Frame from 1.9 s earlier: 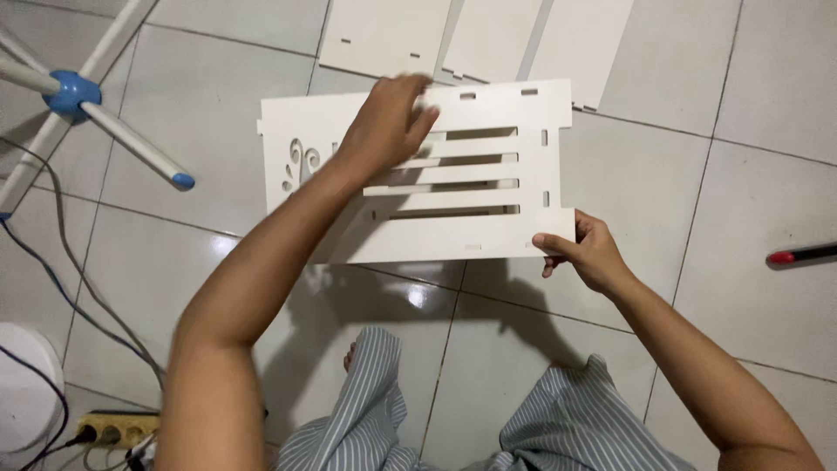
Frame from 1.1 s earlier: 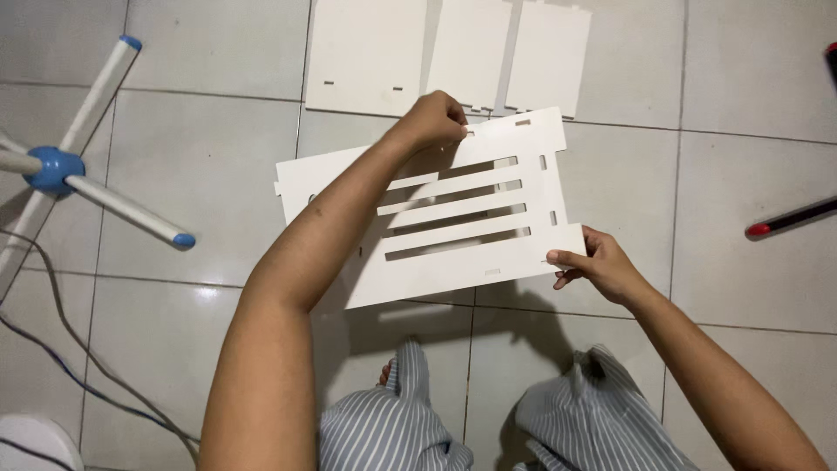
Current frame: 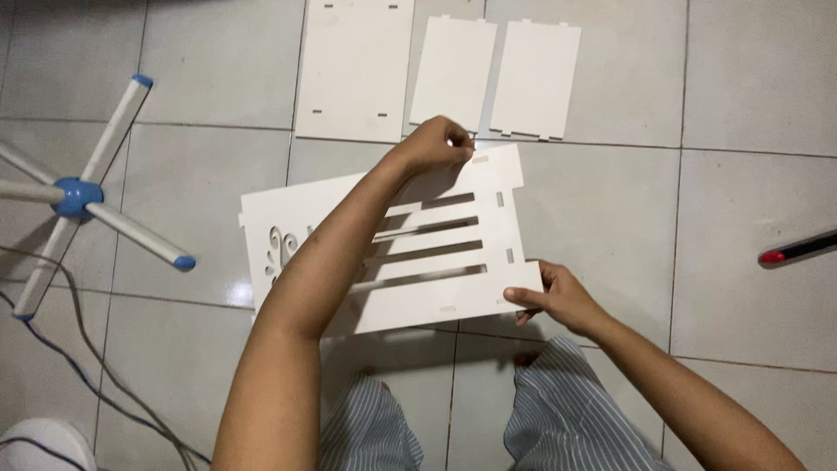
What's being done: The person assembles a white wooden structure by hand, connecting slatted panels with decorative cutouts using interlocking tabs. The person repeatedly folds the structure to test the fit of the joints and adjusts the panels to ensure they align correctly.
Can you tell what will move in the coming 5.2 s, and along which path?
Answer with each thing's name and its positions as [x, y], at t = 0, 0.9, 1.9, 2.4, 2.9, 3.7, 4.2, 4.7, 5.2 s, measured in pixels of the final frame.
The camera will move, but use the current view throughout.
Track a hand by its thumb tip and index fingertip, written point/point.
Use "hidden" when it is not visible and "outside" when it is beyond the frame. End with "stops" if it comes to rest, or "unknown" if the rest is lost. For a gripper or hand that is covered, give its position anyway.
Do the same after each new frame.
white slatted wooden rack assembly: [392, 246] [382, 235] [379, 237] stops
small white tabbed panel: [535, 80] [535, 80] [535, 80] [535, 80] [535, 80] [525, 73] [526, 79] [560, 193] [528, 217]
left hand: [468, 156]/[469, 154] [482, 291]/[469, 201] [491, 295]/[488, 228] [482, 301]/[477, 231] [476, 304]/[474, 232] stops
right hand: [507, 289]/[507, 278] [511, 290]/[508, 277] [516, 292]/[506, 277] [513, 133]/[561, 119] [518, 127]/[569, 117] [489, 125]/[552, 105] [516, 117]/[542, 118] [567, 236]/[571, 229] [540, 253]/[545, 252]

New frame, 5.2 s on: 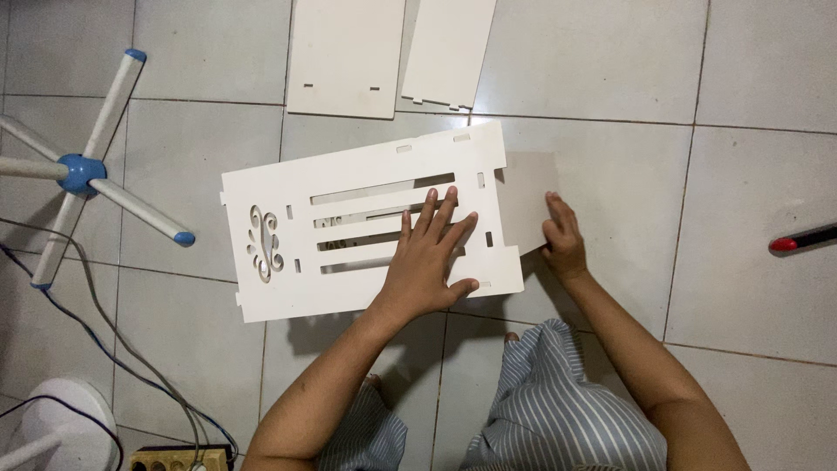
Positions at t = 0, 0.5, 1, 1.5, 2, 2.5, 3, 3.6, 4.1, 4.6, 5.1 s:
small white tabbed panel: [527, 199] [498, 212] hidden hidden hidden hidden hidden hidden hidden hidden hidden
left hand: [476, 292]/[472, 218] [474, 293]/[470, 219] [477, 293]/[470, 218] [475, 294]/[468, 218] [477, 299]/[472, 220] [480, 298]/[472, 219] [480, 299]/[472, 221] [479, 295]/[476, 220] [478, 291]/[491, 220] [505, 284]/[492, 223] [505, 280]/[488, 222]
right hand: [548, 234]/[552, 233] [494, 244]/[501, 244] [470, 250]/[487, 210] [467, 251]/[481, 210] [510, 186]/[491, 170] [480, 155]/[450, 161] [477, 157]/[458, 166] [481, 155]/[466, 165] [481, 156]/[466, 165] [477, 158]/[464, 169] [488, 158]/[473, 174]

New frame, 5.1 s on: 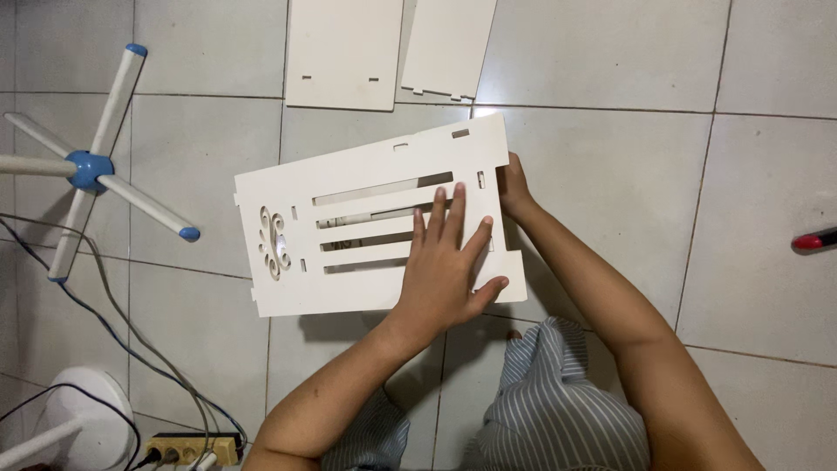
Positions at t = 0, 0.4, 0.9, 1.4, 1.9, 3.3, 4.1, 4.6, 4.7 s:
left hand: [505, 279]/[488, 219] [506, 284]/[490, 222] [505, 284]/[490, 221] [489, 252]/[480, 212] [461, 135]/[457, 128] [494, 317]/[523, 258] stops
right hand: [490, 147]/[475, 164] [505, 178]/[503, 178] [492, 175]/[496, 176] [481, 183]/[472, 145] [483, 127]/[498, 100] [527, 188]/[541, 184] [517, 292]/[514, 275] [518, 294]/[519, 279] [518, 293]/[519, 282]

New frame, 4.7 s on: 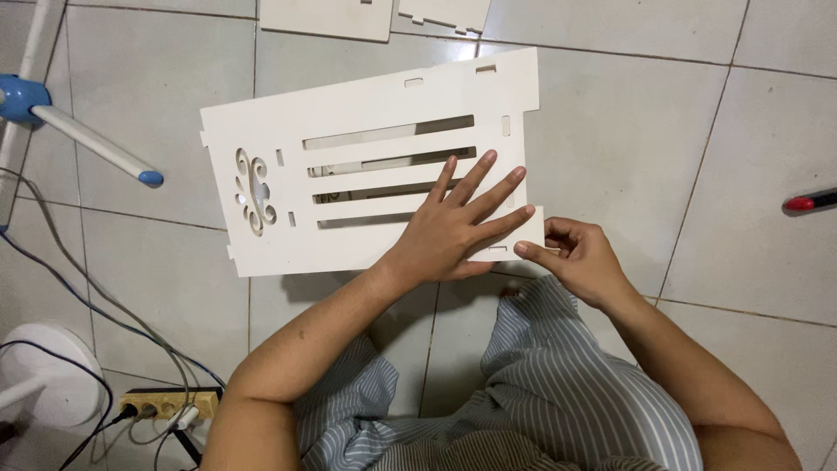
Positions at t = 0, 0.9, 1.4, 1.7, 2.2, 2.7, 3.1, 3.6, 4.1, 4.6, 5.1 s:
white slatted wooden rack assembly: [377, 171] [378, 170] [380, 173] [380, 170] [378, 173] [379, 174] [380, 177] [376, 178] [380, 170] [385, 169] [398, 174]
left hand: [492, 277]/[535, 213] [497, 194]/[507, 132] [484, 63]/[477, 66] [481, 64]/[475, 64] [471, 58]/[470, 57] [469, 59]/[466, 61] [471, 61]/[466, 63] [467, 60]/[459, 64] [455, 55]/[447, 43] [277, 186]/[206, 165] [257, 193]/[277, 195]
right hand: [521, 246]/[520, 236] [518, 245]/[517, 226] [518, 246]/[521, 224] [522, 235]/[527, 212] [499, 58]/[500, 66] [522, 52]/[500, 52] [500, 80]/[493, 70] [518, 72]/[497, 58] [507, 72]/[507, 61] [521, 78]/[523, 43] [505, 77]/[542, 31]

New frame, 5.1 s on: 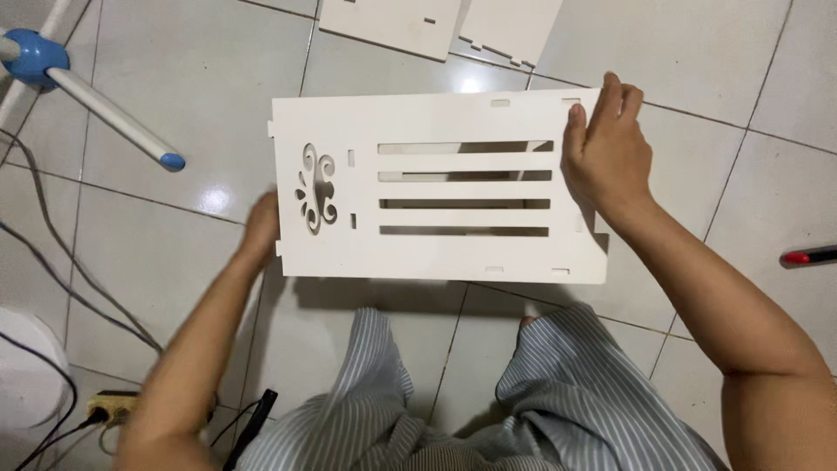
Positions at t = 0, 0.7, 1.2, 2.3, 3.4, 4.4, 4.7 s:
white slatted wooden rack assembly: [442, 187] [441, 182] [494, 175] [581, 193] [566, 178] [560, 158] [565, 165]
small white tabbed panel: hidden hidden hidden [550, 205] [525, 181] hidden hidden
left hand: [285, 190]/[302, 195] [352, 171]/[366, 169] [341, 164]/[344, 156] [480, 144]/[462, 131] [461, 157]/[467, 163] [427, 114]/[403, 129] [449, 114]/[398, 118]
right hand: [574, 107]/[612, 71] [570, 103]/[595, 77] [657, 100]/[678, 70] [665, 164]/[639, 181] [643, 164]/[616, 180] [587, 189]/[561, 202] [606, 172]/[578, 180]

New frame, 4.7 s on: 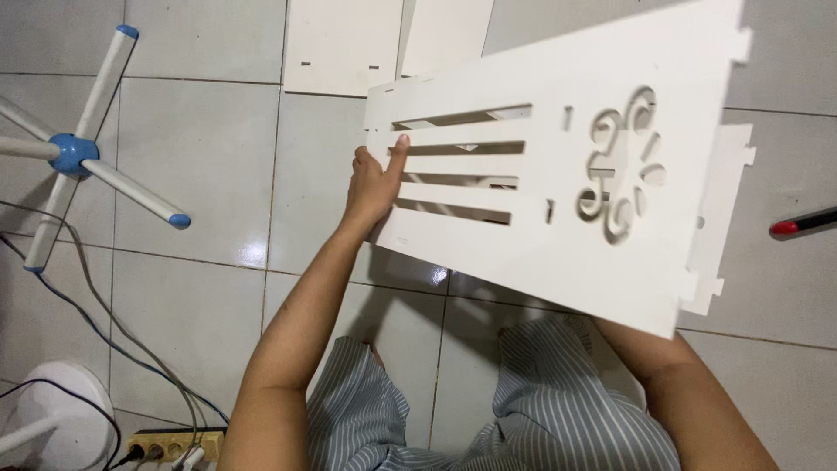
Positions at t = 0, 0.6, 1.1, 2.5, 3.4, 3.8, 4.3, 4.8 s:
white slatted wooden rack assembly: [530, 170] [577, 204] [604, 210] [597, 210] [605, 200] [602, 202] [608, 205] [610, 203]
left hand: [407, 142]/[369, 153] [466, 162]/[405, 161] [507, 168]/[435, 156] [464, 151]/[477, 134] [483, 163]/[487, 124] [475, 147]/[486, 123] [469, 138]/[507, 139] [485, 141]/[513, 147]
right hand: [573, 170]/[548, 182] [549, 223]/[527, 229] [496, 294]/[483, 312] [529, 160]/[584, 143] [538, 162]/[578, 122] stops

